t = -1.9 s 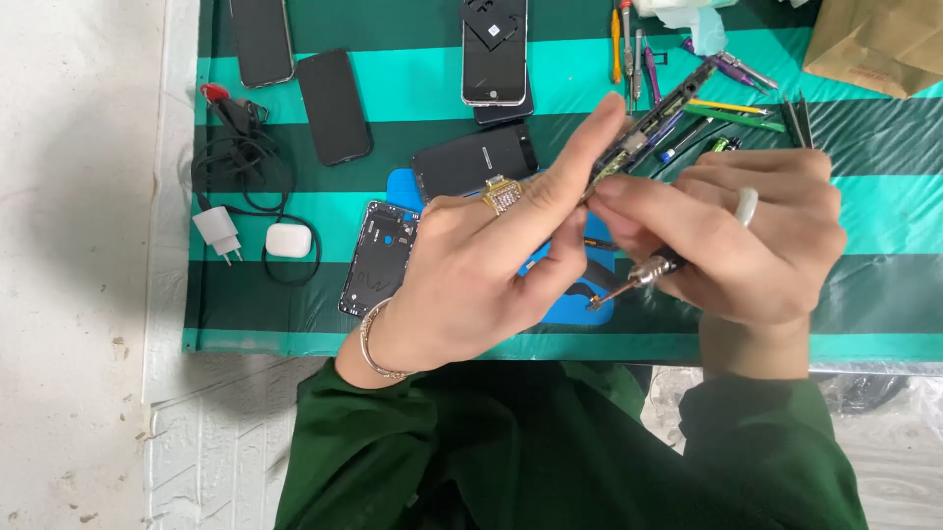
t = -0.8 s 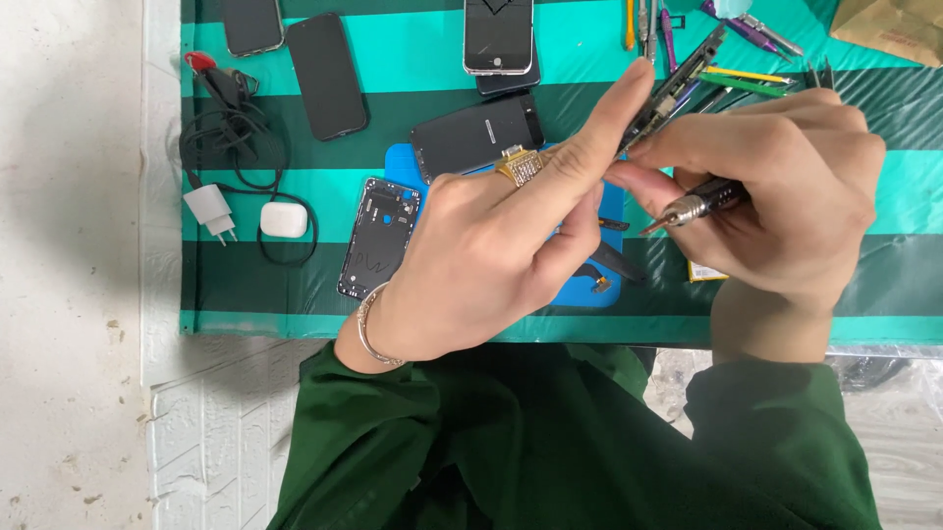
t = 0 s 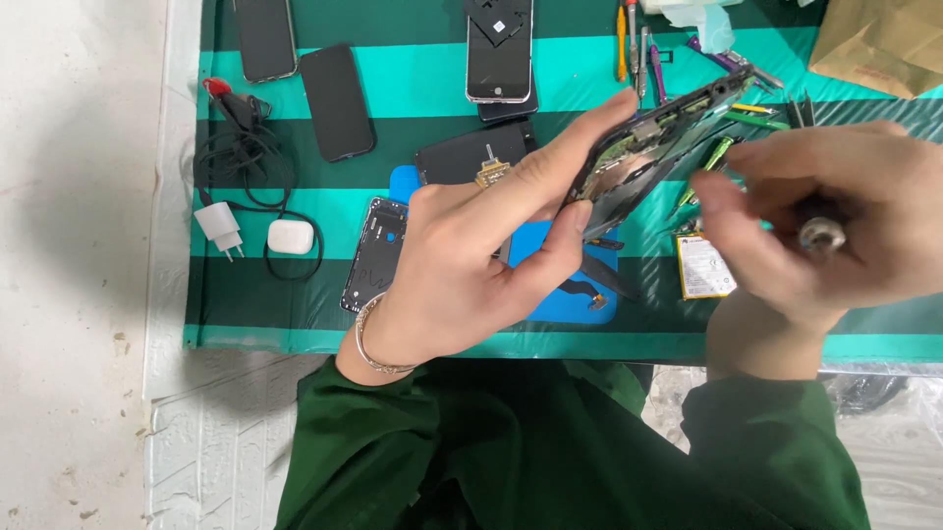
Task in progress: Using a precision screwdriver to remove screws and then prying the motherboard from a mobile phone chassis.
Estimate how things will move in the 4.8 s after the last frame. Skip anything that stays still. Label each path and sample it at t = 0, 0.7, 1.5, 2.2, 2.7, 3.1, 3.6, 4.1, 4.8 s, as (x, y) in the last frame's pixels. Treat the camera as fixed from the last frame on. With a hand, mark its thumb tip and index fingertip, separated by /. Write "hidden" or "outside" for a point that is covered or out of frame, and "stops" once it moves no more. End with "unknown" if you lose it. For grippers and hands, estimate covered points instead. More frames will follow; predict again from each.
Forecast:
opened phone chassis with motherboard: (651, 155) (656, 159) (666, 164) (675, 178) (651, 171) (645, 189) (649, 185) (645, 184) (641, 189)
black and silver precision screwdriver: (819, 228) (728, 248) (784, 216) (780, 220) (857, 127) (824, 117) (808, 124) (816, 117) (795, 161)
left hand: (573, 191)/(614, 127) (587, 205)/(602, 114) (588, 198)/(640, 153) (599, 199)/(654, 164) (580, 179)/(600, 80) (574, 174)/(602, 65) (574, 178)/(594, 54) (579, 193)/(582, 34) (577, 203)/(573, 45)
right hand: (696, 182)/(736, 167) (624, 206)/(662, 156) (658, 184)/(744, 97) (663, 193)/(697, 136) (764, 100)/(779, 82) (757, 112)/(771, 138) (748, 127)/(764, 162) (757, 120)/(759, 157) (720, 182)/(738, 181)

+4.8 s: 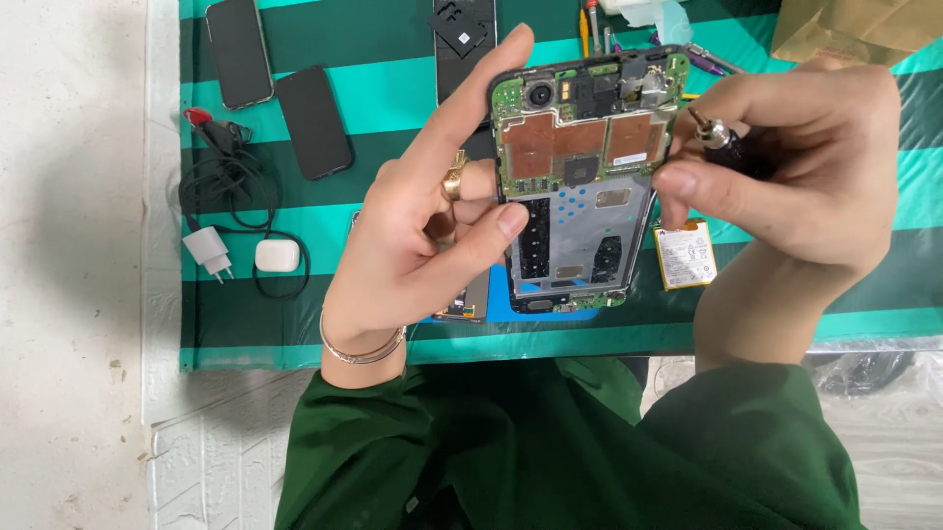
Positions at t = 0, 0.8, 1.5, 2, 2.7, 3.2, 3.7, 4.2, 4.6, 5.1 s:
opened phone chassis with motherboard: (585, 184) (583, 173) (578, 177) (577, 172) (591, 176) (584, 174) (583, 173) (566, 148) stops
black and silver precision screwdriver: (728, 147) (719, 144) (701, 149) (701, 142) (700, 144) (704, 141) (706, 131) (722, 151) (706, 143) (721, 117)
left hand: (524, 202)/(502, 53) (523, 195)/(498, 67) (518, 194)/(482, 56) (518, 201)/(476, 67) (527, 223)/(489, 96) (523, 201)/(480, 63) (523, 201)/(480, 58) (512, 184)/(453, 51) (514, 179)/(462, 66) (512, 172)/(464, 50)
right hand: (660, 173)/(680, 170) (663, 176)/(681, 168) (655, 174)/(671, 185) (648, 166)/(679, 177) (645, 161)/(706, 169) (647, 159)/(717, 168) (664, 164)/(704, 168) (623, 133)/(654, 131) (627, 103)/(660, 123) (650, 107)/(697, 110)

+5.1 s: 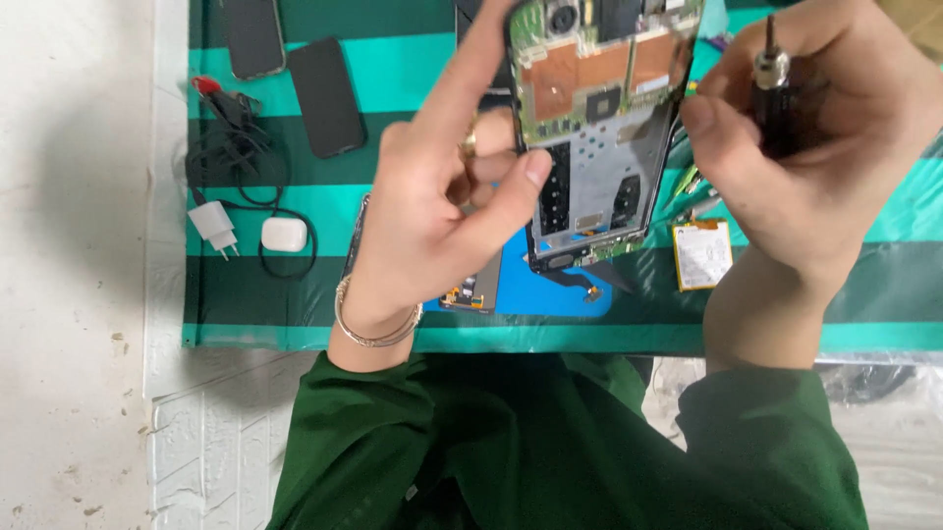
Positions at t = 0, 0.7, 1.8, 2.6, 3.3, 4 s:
opened phone chassis with motherboard: (601, 125) (609, 151) (605, 142) (611, 179) (613, 180) (629, 191)
black and silver precision screwdriver: (772, 100) (775, 85) (723, 181) (741, 190) (709, 204) (714, 273)
left hand: (539, 151)/(499, 13) (551, 170)/(514, 20) (544, 171)/(506, 22) (557, 198)/(524, 31) (586, 241)/(545, 56) (583, 261)/(550, 85)
right hand: (694, 86)/(745, 93) (702, 96)/(741, 57) (663, 186)/(702, 157) (647, 165)/(703, 128) (639, 208)/(661, 139) (641, 215)/(665, 192)

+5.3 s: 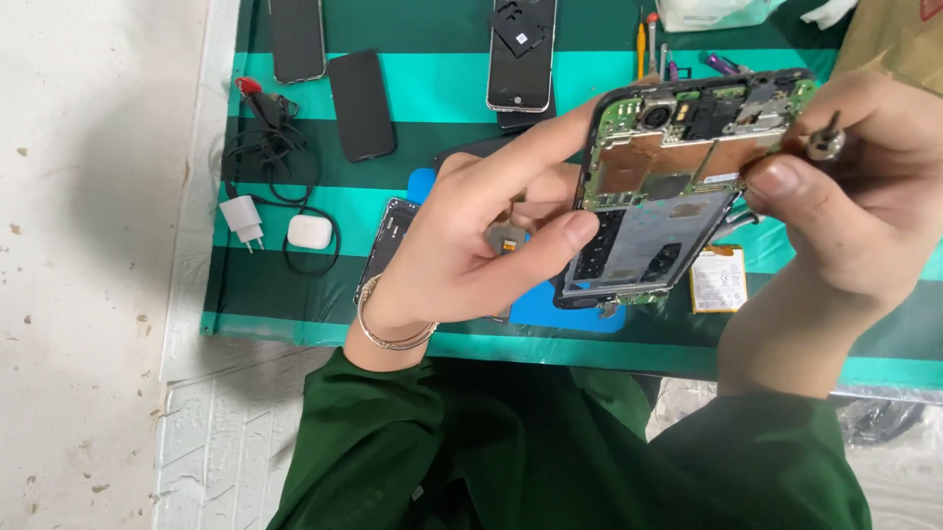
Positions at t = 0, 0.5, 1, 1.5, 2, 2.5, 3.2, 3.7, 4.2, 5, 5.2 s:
opened phone chassis with motherboard: (670, 194) (661, 189) (648, 190) (657, 178) (642, 165) (656, 186) (658, 227) (660, 209) (692, 178) (685, 211) (678, 208)
black and silver precision screwdriver: (822, 147) (797, 143) (792, 158) (798, 148) (771, 141) (809, 130) (822, 145) (821, 134) (835, 157) (805, 272) (805, 270)
left hand: (589, 216)/(598, 105) (577, 192)/(588, 150) (571, 158)/(561, 184) (577, 148)/(576, 161) (577, 149)/(561, 175) (587, 168)/(596, 171) (597, 194)/(588, 210) (592, 200)/(590, 208) (591, 194)/(637, 148) (659, 253)/(621, 231) (655, 265)/(599, 251)
right hand: (762, 158)/(800, 152) (748, 162)/(790, 161) (746, 169)/(783, 180) (747, 168)/(771, 137) (667, 159)/(751, 111) (760, 116)/(779, 142) (774, 132)/(782, 160) (775, 121)/(780, 134) (781, 182)/(773, 141) (758, 321)/(752, 255) (760, 318)/(753, 253)

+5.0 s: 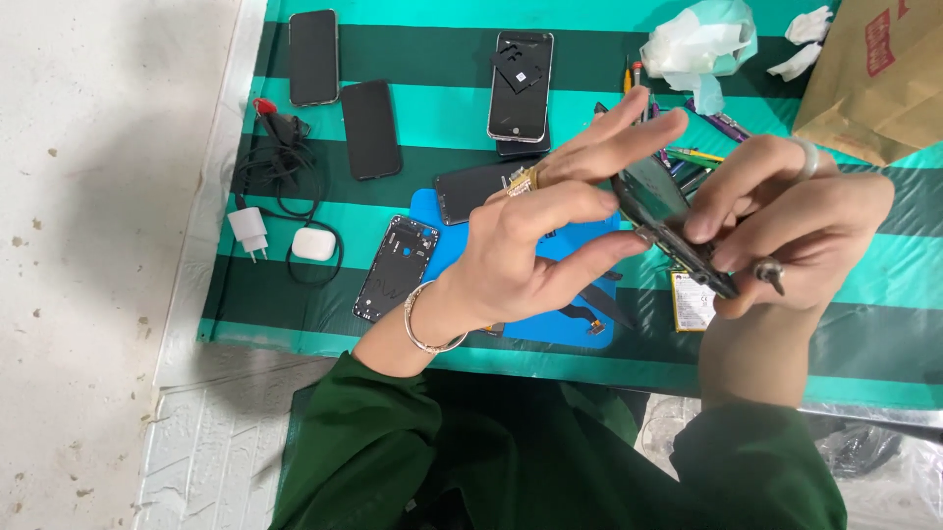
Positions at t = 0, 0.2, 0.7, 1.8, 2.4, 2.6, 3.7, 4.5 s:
opened phone chassis with motherboard: (666, 213) (661, 212) (670, 203) (665, 211) (639, 244) (627, 267) (571, 297) (528, 335)
black and silver precision screwdriver: (768, 271) (769, 270) (828, 252) (811, 334) (744, 351) (753, 327) (803, 308) (810, 317)
left hand: (645, 245)/(613, 221) (642, 255)/(595, 240) (646, 277)/(575, 271) (618, 364)/(560, 293) (624, 392)/(570, 289) (632, 358)/(565, 268) (500, 351)/(588, 186) (430, 349)/(592, 212)
right hand: (730, 314)/(724, 257) (732, 313)/(725, 256) (750, 304)/(745, 261) (705, 371)/(719, 333) (648, 388)/(667, 320) (670, 368)/(658, 290) (716, 245)/(702, 209) (710, 240)/(696, 220)

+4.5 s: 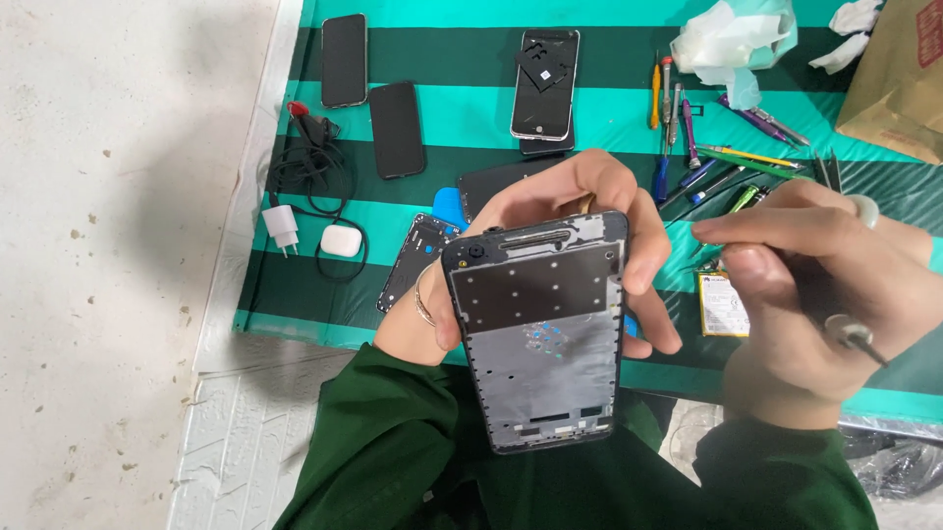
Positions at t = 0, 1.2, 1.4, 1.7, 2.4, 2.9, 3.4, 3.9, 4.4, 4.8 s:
opened phone chassis with motherboard: (541, 333) (617, 334) (634, 328) (652, 322) (622, 219) (625, 240) (625, 277) (633, 309) (638, 322) (644, 321)
black and silver precision screwdriver: (840, 324) (770, 335) (784, 328) (776, 337) (726, 226) (681, 256) (674, 248) (667, 265) (674, 269) (679, 269)
left hand: (446, 344)/(606, 212) (571, 374)/(679, 228) (594, 371)/(685, 219) (622, 397)/(690, 225) (601, 280)/(636, 121) (586, 303)/(610, 153) (632, 360)/(581, 218) (646, 375)/(613, 248) (648, 383)/(613, 267) (646, 385)/(616, 268)
right hand: (734, 241)/(720, 221) (692, 268)/(699, 224) (701, 252)/(714, 223) (708, 246)/(717, 225) (633, 305)/(670, 114) (583, 288)/(641, 140) (646, 329)/(624, 201) (638, 345)/(626, 241) (661, 364)/(622, 260) (668, 352)/(622, 256)

